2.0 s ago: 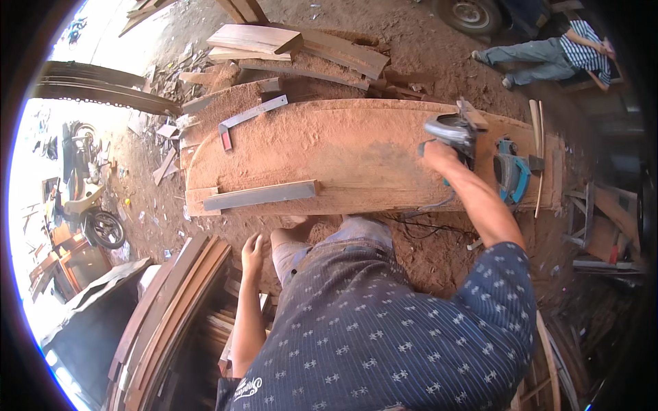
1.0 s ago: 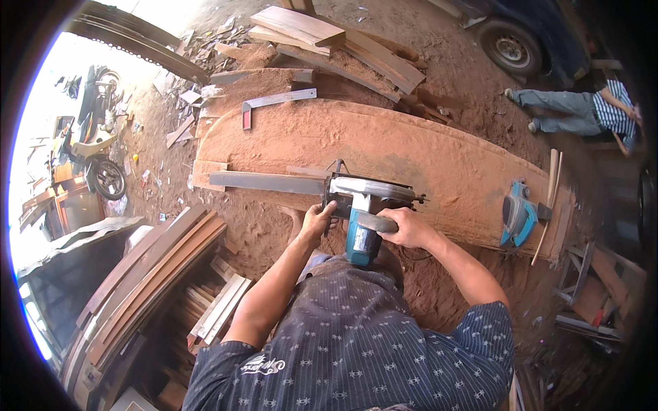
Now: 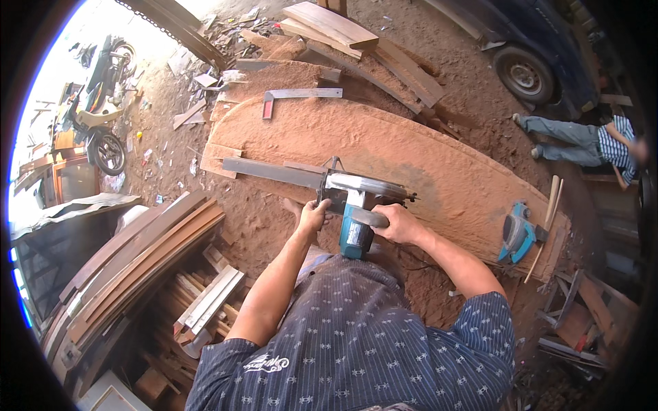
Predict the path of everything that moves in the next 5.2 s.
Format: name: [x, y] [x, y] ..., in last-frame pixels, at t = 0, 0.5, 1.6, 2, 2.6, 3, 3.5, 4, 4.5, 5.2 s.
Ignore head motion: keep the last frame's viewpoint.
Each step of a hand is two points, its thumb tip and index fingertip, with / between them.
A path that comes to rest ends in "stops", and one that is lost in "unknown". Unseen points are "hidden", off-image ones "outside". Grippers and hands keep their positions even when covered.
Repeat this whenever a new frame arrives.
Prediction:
teal and silver circular saw: [360, 201] [349, 200] [317, 195] [302, 193] [283, 188] [268, 184] [253, 181] [237, 179] [216, 174] [338, 183]
left hand: [328, 200]/[327, 203] [318, 198]/[317, 201] [288, 193]/[289, 197] [276, 192]/[277, 195] [259, 187]/[259, 190] [248, 185]/[249, 187] [233, 183]/[235, 185] [221, 180]/[224, 182] [201, 177]/[203, 181] [298, 195]/[293, 175]
right hand: [375, 229]/[372, 217] [362, 227]/[360, 215] [324, 220]/[323, 207] [306, 215]/[305, 205] [286, 210]/[284, 200] [270, 208]/[267, 196] [249, 203]/[248, 190] [233, 198]/[233, 190] [208, 192]/[210, 186] [348, 210]/[350, 196]

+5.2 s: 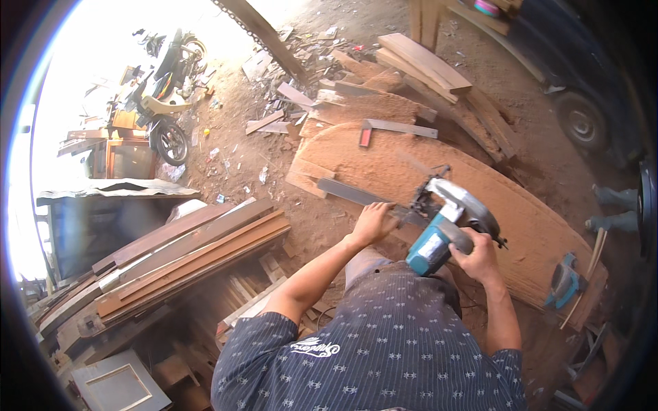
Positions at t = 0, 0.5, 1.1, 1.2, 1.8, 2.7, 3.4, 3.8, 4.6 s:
teal and silver circular saw: [449, 221] [544, 248] [552, 240] [552, 240] [533, 249] [506, 238] [493, 239] [490, 240] [479, 227]
thick wooden plank with dark edge: [365, 199] [412, 213] [487, 234] [482, 234] [416, 225] [410, 189] [391, 197] [395, 193] [376, 191]
left hand: [398, 222]/[394, 203] [393, 220]/[402, 203] [398, 234]/[410, 209] [395, 231]/[406, 209] [356, 221]/[368, 212] [363, 195]/[359, 180] [333, 188]/[336, 177] [356, 191]/[354, 170] [451, 218]/[442, 222]
right hand: [454, 246]/[458, 233] [543, 262]/[545, 256] [554, 254]/[555, 251] [554, 254]/[555, 252] [537, 264]/[541, 257] [511, 258]/[518, 247] [499, 255]/[507, 243] [490, 261]/[496, 252] [489, 248]/[490, 239]

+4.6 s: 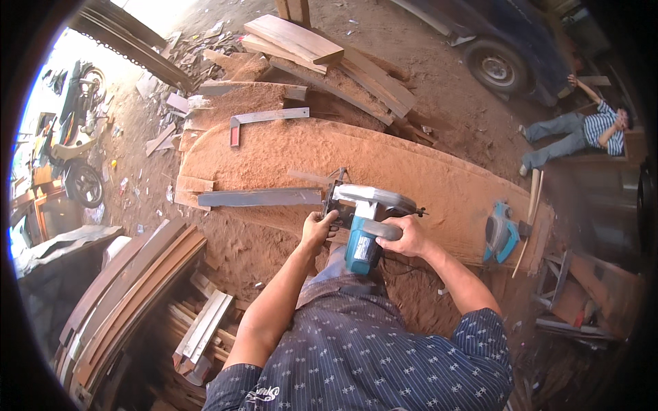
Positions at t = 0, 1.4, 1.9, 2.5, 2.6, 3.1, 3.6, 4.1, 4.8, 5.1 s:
teal and silver circular saw: [368, 216] [356, 214] [356, 217] [331, 223] [328, 225] [307, 224] [275, 226] [242, 222] [213, 213] [198, 215]
left hand: [335, 211]/[329, 216] [332, 216]/[317, 208] [327, 217]/[318, 209] [309, 215]/[301, 206] [307, 215]/[299, 206] [292, 214]/[285, 205] [271, 214]/[266, 206] [252, 214]/[247, 206] [220, 217]/[219, 210] [211, 217]/[210, 211]
right hand: [380, 242]/[381, 229] [381, 238]/[377, 225] [376, 240]/[376, 228] [353, 239]/[353, 228] [350, 239]/[350, 227] [332, 239]/[332, 227] [304, 239]/[306, 229] [274, 237]/[275, 227] [236, 241]/[240, 231] [223, 241]/[226, 229]

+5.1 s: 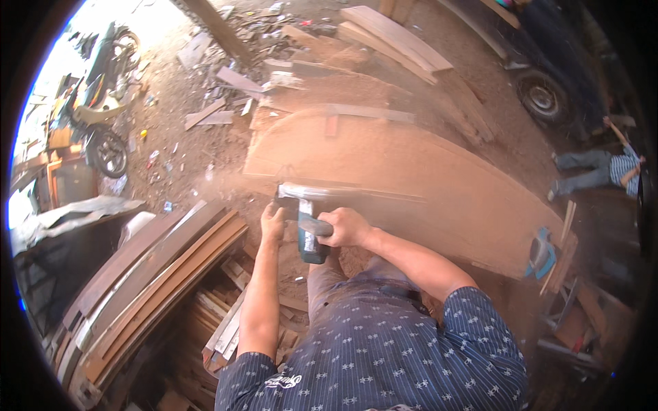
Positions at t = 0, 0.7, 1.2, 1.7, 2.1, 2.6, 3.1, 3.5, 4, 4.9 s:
teal and silver circular saw: [311, 211] [261, 210] [424, 220] [531, 204] [509, 207] [517, 203] stops
thick wooden plank with dark edge: [372, 209] [372, 209] [372, 209] [351, 188] [362, 234] [363, 236] [356, 258] [360, 253] [342, 244] [402, 53]
thin wooden offcut strip: hidden [357, 192] [357, 192] [357, 192] [357, 192] [357, 192] [339, 191] [235, 93] stops
left hand: [285, 208]/[282, 201] [248, 209]/[247, 203] [322, 212]/[313, 215] [390, 193]/[365, 204] [370, 250]/[373, 238] [382, 263]/[383, 259] [372, 285]/[375, 279] [371, 278]/[375, 270] [324, 266]/[338, 248] [359, 327]/[362, 328]
right hand: [319, 239]/[322, 226] [273, 232]/[272, 221] [451, 224]/[437, 207] [510, 206]/[508, 189] [485, 223]/[486, 219] [423, 213]/[421, 188] [390, 196]/[387, 192] [333, 126]/[320, 131] [362, 215]/[353, 220] [405, 52]/[405, 57]

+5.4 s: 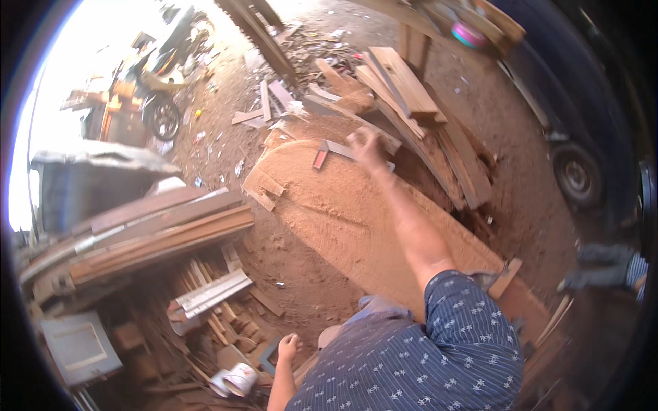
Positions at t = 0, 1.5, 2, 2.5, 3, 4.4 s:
teal and silver circular saw: [491, 282] [472, 301] [372, 253] [341, 248] [337, 253] [332, 255]
left hand: [295, 333]/[297, 334] [413, 304]/[414, 297] [371, 287]/[365, 283] [341, 271]/[337, 269] [350, 279]/[347, 281] [328, 276]/[329, 276]
right hand: [353, 135]/[360, 132] [485, 295]/[473, 299] [373, 249]/[391, 243] [350, 248]/[361, 233] [359, 275]/[361, 278] [347, 286]/[348, 281]

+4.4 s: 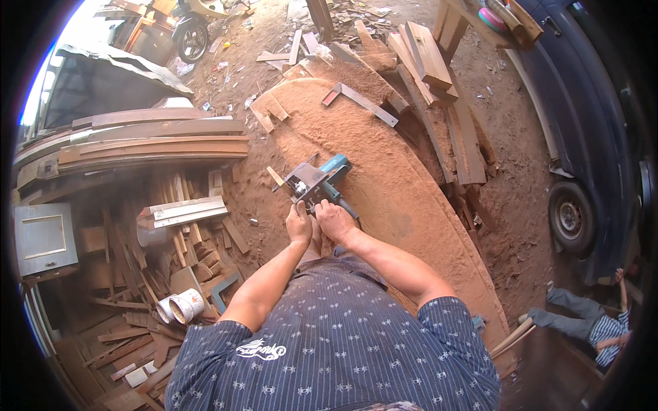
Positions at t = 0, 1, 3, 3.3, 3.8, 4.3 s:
left hand: [303, 202]/[303, 205] [304, 195]/[317, 200] [309, 199]/[322, 207] [287, 201]/[305, 206] [284, 166]/[294, 169] [293, 164]/[296, 164]
right hand: [319, 217]/[321, 211] [317, 210]/[327, 216] [336, 209]/[326, 217] [335, 203]/[335, 219] [325, 188]/[342, 190] [348, 190]/[353, 200]

